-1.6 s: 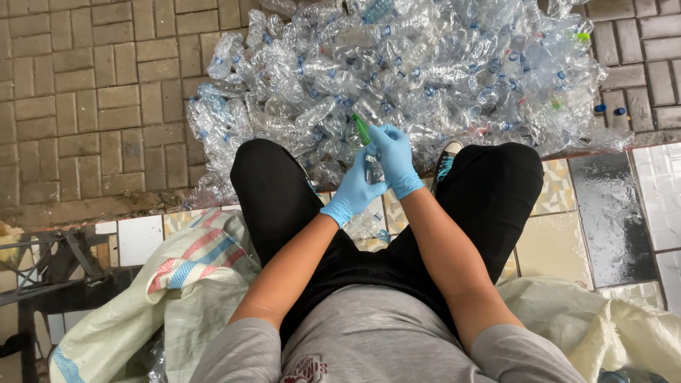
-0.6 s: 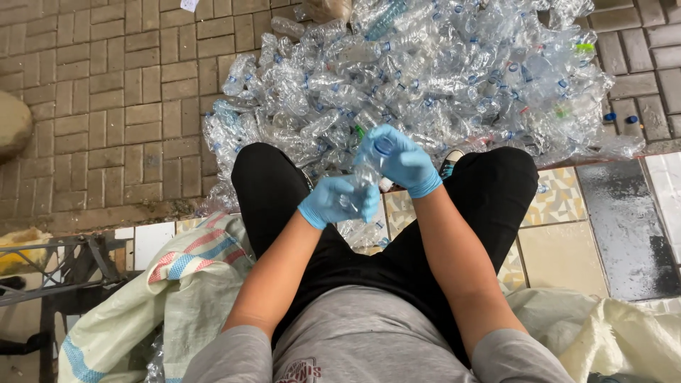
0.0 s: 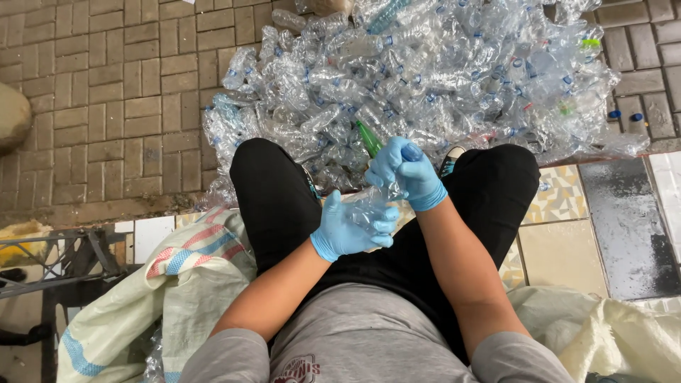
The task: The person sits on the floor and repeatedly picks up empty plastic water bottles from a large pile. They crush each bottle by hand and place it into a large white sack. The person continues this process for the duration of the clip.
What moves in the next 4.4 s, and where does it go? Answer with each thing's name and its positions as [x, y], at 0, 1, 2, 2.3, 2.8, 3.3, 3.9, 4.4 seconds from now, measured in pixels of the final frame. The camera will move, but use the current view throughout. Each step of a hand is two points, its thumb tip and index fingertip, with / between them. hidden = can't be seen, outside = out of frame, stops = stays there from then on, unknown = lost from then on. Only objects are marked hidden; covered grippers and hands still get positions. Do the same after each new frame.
clear plastic water bottle: [381, 195] [364, 167] [372, 157] [362, 167] [376, 196] [368, 178] [376, 180] [374, 179]
left hand: [338, 192]/[391, 199] [372, 179]/[365, 162] [374, 168]/[366, 158] [374, 184]/[370, 174] [380, 201]/[377, 201] [380, 190]/[379, 180] [387, 189]/[386, 183] [388, 186]/[382, 172]
right hand: [403, 171]/[396, 166] [362, 141]/[366, 138] [371, 132]/[376, 129] [352, 144]/[352, 136] [372, 171]/[364, 172] [352, 153]/[352, 149] [355, 167]/[355, 162] [358, 169]/[363, 165]

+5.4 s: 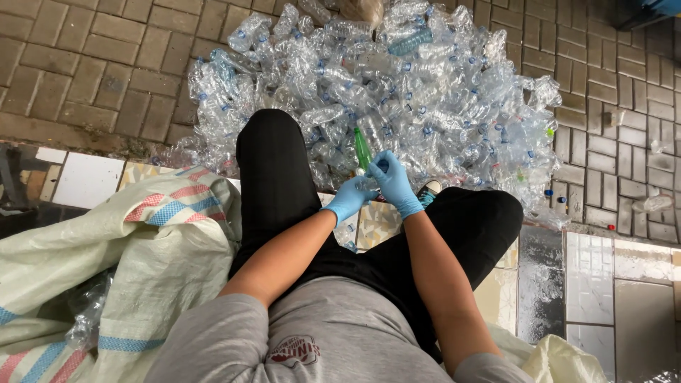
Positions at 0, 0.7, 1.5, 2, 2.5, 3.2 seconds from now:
clear plastic water bottle: [371, 181] [384, 195] [373, 170] [370, 170] [374, 171] [191, 173]
left hand: [379, 191]/[373, 184] [389, 206]/[392, 203] [386, 190]/[378, 169] [365, 174]/[362, 170] [385, 188]/[382, 176] [178, 194]/[154, 169]
right hand: [368, 164]/[372, 163] [396, 196]/[372, 156] [365, 165]/[372, 152] [361, 161]/[375, 154] [383, 167]/[370, 141] [215, 175]/[199, 143]

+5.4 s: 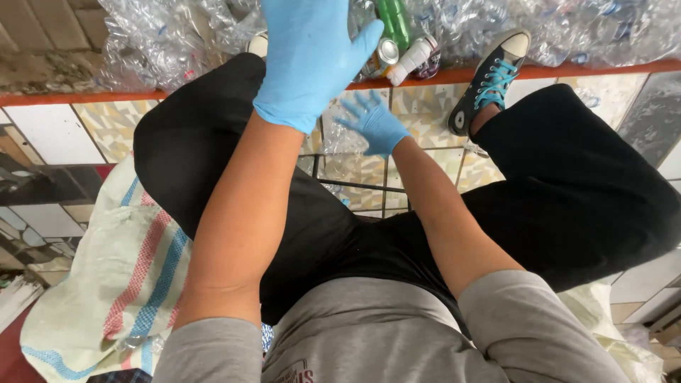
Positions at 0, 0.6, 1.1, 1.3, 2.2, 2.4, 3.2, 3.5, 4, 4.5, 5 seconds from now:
clear plastic water bottle: [343, 133] [380, 66] [370, 23] [391, 24] [427, 139] [447, 115] [437, 131] [427, 99] [427, 193] [444, 125] [421, 119]
right hand: [364, 156]/[332, 117] [389, 96]/[374, 95] [374, 60]/[388, 6] [403, 52]/[386, 10] [434, 122]/[443, 102] [462, 100]/[501, 55] [426, 125]/[452, 75] [411, 95]/[446, 73] [504, 181]/[428, 98] [431, 138]/[444, 98] [398, 136]/[420, 85]

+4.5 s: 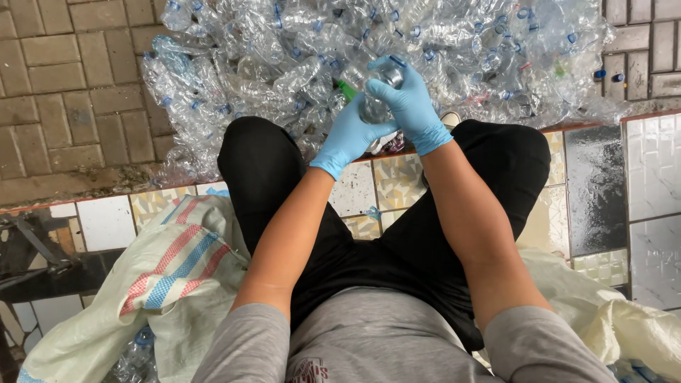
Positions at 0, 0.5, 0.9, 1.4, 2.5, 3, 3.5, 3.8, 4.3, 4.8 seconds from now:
clear plastic water bottle: [380, 94] [368, 98] [377, 139] [371, 127] [386, 145] [381, 141] [376, 127] [369, 105] [369, 95] [227, 145]
left hand: [398, 126]/[381, 89] [382, 121]/[384, 113] [375, 136]/[400, 154] [393, 148]/[388, 136] [379, 148]/[407, 158] [398, 157]/[402, 148] [396, 142]/[392, 124] [388, 132]/[383, 119] [388, 111]/[381, 99] [246, 166]/[229, 150]
right hand: [366, 84]/[371, 70] [351, 95]/[360, 73] [391, 124]/[359, 104] [350, 102]/[356, 104] [380, 108]/[384, 105] [365, 106]/[371, 103] [366, 99]/[369, 92] [360, 101]/[366, 91] [364, 92]/[369, 87] [200, 152]/[208, 140]

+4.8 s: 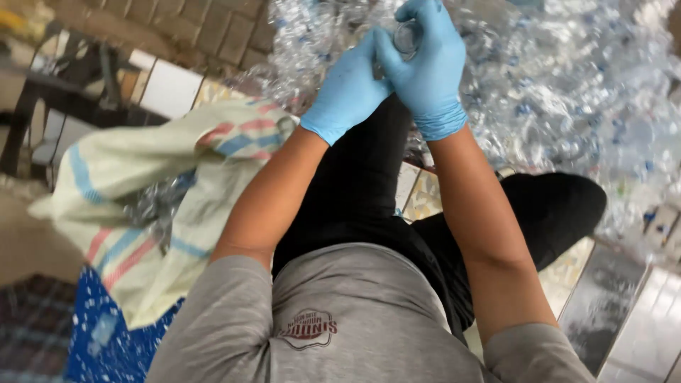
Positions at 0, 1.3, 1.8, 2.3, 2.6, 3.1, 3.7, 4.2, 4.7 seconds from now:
white woven sack with red and blue stripes: [160, 197] [226, 177] [231, 177] [224, 178] [218, 186] [182, 186] stops
green plastic bottle: [447, 107] [447, 107] [447, 107] [447, 107] [447, 107] [447, 107] [447, 107] [447, 107] [449, 87]
left hand: [390, 77]/[387, 56] [168, 231]/[107, 208] [193, 213]/[168, 184] [212, 190]/[193, 165] [179, 223]/[160, 207] [316, 170]/[315, 132] [510, 96]/[508, 86] [484, 90]/[474, 86] [475, 94]/[471, 82]
right hand: [380, 37]/[398, 28] [234, 205]/[190, 177] [260, 202]/[256, 206] [252, 226]/[249, 229] [254, 244]/[211, 224] [362, 166]/[347, 132] [425, 156]/[433, 151] [442, 130]/[458, 108] [428, 106]/[449, 85]

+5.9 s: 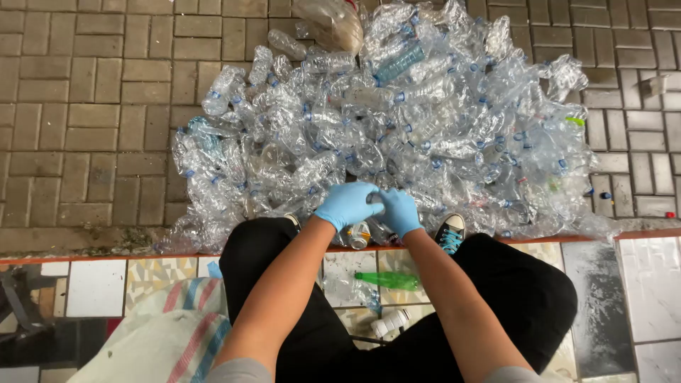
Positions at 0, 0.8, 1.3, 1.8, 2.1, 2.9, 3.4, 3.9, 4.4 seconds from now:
clear plastic water bottle: [375, 197] [372, 235] [406, 275] [413, 308] [413, 310] [383, 283] [390, 279] [401, 316] [399, 273]
left hand: [383, 205]/[376, 195] [390, 278]/[371, 245] [398, 300]/[400, 271] [377, 317]/[416, 321] [385, 337]/[412, 316] [403, 313]/[383, 281] [391, 302]/[379, 274] [400, 338]/[418, 320] [407, 299]/[401, 268]
right hand: [379, 211]/[378, 190] [380, 279]/[382, 267] [437, 245]/[421, 220] [465, 279]/[433, 258] [447, 273]/[428, 268] [381, 251]/[382, 252] [395, 248]/[397, 250] [423, 270]/[408, 267] [406, 247]/[404, 248]

